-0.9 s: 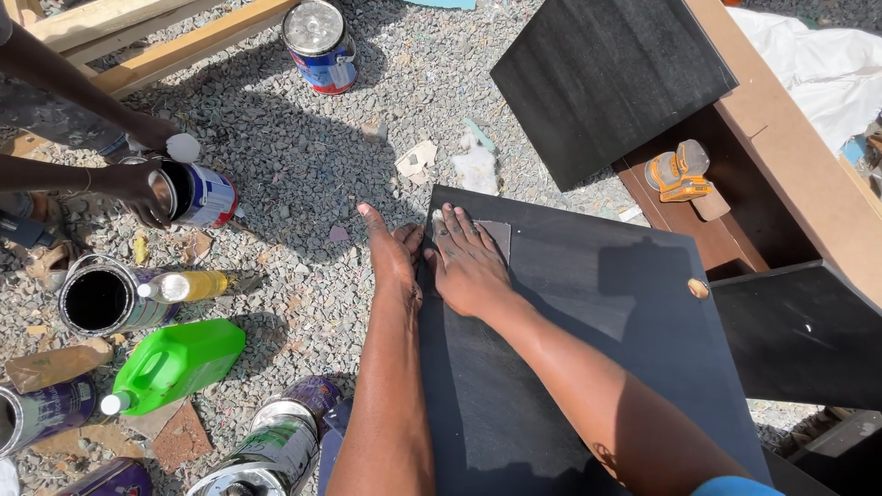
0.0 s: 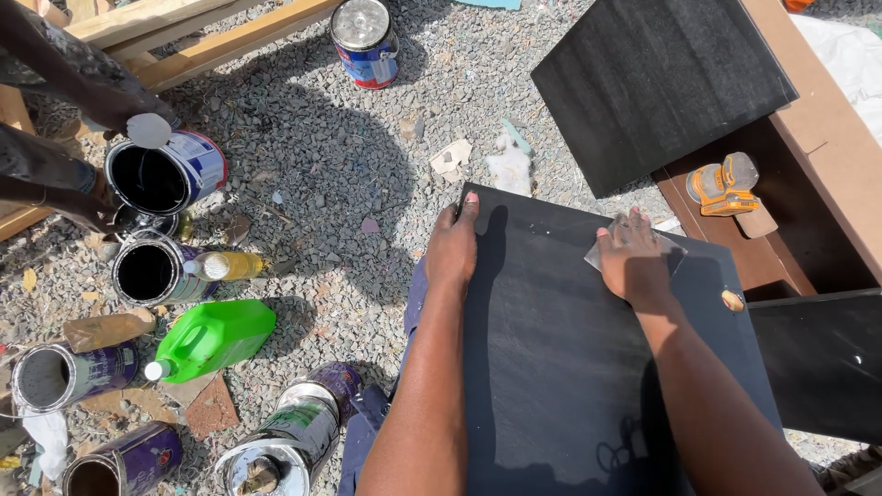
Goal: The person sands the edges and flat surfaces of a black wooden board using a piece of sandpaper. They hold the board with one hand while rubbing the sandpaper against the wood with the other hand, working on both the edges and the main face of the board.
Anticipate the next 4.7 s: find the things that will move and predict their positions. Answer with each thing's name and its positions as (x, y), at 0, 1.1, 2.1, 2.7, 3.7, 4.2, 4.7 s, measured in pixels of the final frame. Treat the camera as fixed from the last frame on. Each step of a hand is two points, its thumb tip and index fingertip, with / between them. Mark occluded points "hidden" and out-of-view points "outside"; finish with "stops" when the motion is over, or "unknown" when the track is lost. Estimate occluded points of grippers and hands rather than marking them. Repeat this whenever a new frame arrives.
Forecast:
piece of sandpaper: (634, 254) (523, 263) (585, 247) (650, 265) (517, 299) (627, 296) (627, 257)
left hand: (468, 193)/(453, 204) (400, 194)/(438, 215) (485, 214)/(448, 212) (480, 211)/(446, 220) (467, 218)/(445, 212) stops
right hand: (598, 226)/(617, 225) (464, 271)/(477, 241) (544, 231)/(567, 215) (608, 240)/(636, 241) (490, 308)/(503, 268) (576, 302)/(591, 281) (597, 250)/(601, 246)

